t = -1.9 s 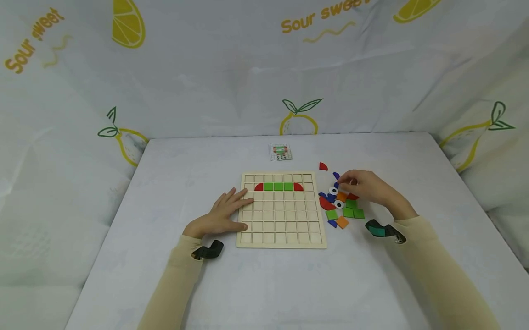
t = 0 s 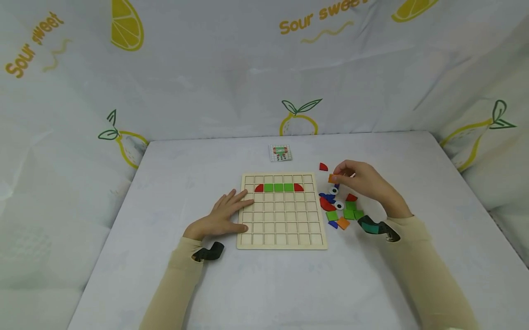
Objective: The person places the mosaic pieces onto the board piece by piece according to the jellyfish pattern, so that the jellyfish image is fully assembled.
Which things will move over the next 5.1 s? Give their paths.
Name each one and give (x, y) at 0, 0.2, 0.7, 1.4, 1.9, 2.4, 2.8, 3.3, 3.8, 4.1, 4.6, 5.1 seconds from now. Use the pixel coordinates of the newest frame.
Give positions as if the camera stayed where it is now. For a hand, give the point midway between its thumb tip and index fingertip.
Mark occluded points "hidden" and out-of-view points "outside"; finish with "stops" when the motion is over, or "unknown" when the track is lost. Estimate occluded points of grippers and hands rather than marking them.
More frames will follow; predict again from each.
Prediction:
orange square tile: (332, 179) (325, 175) (307, 179) (300, 195) stops
red quarter-circle tile: (323, 167) (323, 167) (323, 167) (323, 167) (323, 167) (323, 167) (323, 167) (323, 167) (325, 170) (326, 177) (324, 178) (308, 189)
right hand: (340, 179) (333, 175) (315, 176) (307, 191) (306, 194) (306, 194) (321, 184) (334, 170) (330, 172) (332, 176) (330, 179) (317, 189)

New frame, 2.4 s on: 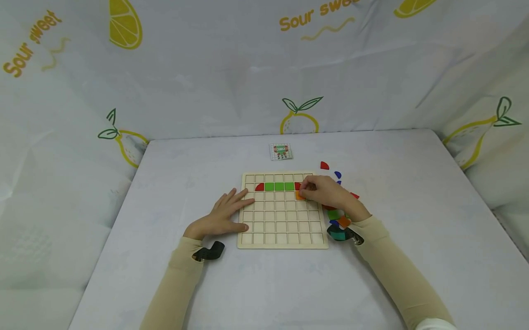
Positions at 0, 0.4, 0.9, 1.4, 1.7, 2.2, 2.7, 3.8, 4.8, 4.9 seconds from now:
red quarter-circle tile: (324, 166) (324, 166) (324, 166) (326, 169) (327, 176) (325, 177) (309, 188) (301, 204) stops
right hand: (307, 193) (322, 182) (335, 169) (331, 171) (333, 175) (332, 178) (318, 188) (308, 203) (321, 186) (325, 186)

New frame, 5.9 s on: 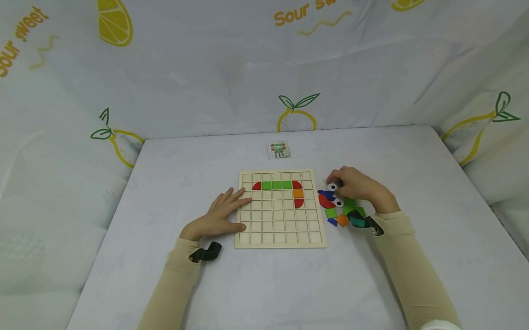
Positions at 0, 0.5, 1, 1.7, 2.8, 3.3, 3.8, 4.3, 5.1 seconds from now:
white eye tile: (333, 187) (323, 179) (314, 178) (299, 186) (287, 194) stops
right hand: (337, 189) (331, 179) (320, 178) (305, 185) (292, 192) (292, 193) (295, 194) (301, 185) (344, 188)

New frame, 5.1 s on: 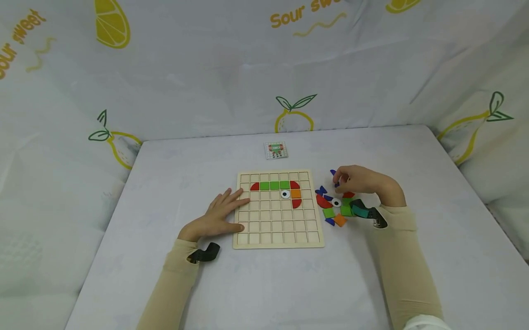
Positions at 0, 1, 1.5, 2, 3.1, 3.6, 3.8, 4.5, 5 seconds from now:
white eye tile: (336, 203) (330, 189) (327, 183) (307, 177) (264, 180) (264, 192) stops
right hand: (341, 188) (337, 185) (332, 182) (315, 173) (270, 177) (269, 188) (268, 191) (269, 194) (269, 180)

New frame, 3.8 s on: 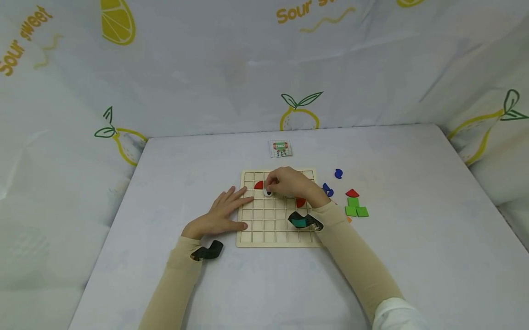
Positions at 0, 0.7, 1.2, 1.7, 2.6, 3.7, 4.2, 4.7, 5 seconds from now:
orange square tile: (349, 219) (349, 219) (349, 219) (349, 219) (349, 219) (345, 221) (340, 208) (301, 185) (278, 183)
right hand: (273, 190) (273, 193) (274, 179) (286, 167) (317, 168) (352, 223) (345, 211) (309, 190) (285, 190)

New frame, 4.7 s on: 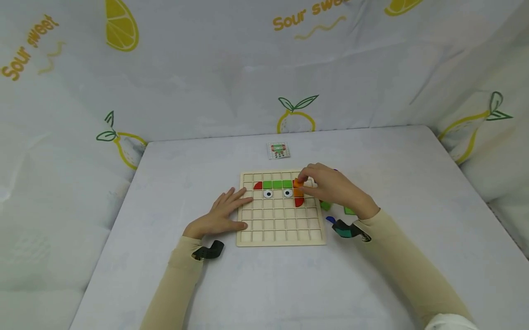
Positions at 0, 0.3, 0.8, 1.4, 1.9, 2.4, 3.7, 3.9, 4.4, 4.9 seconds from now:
orange square tile: (298, 184) (276, 183) (257, 191) stops
right hand: (306, 189) (283, 189) (264, 194) (262, 197) (264, 197) (269, 191) (317, 175) (322, 177) (330, 182) (334, 188)

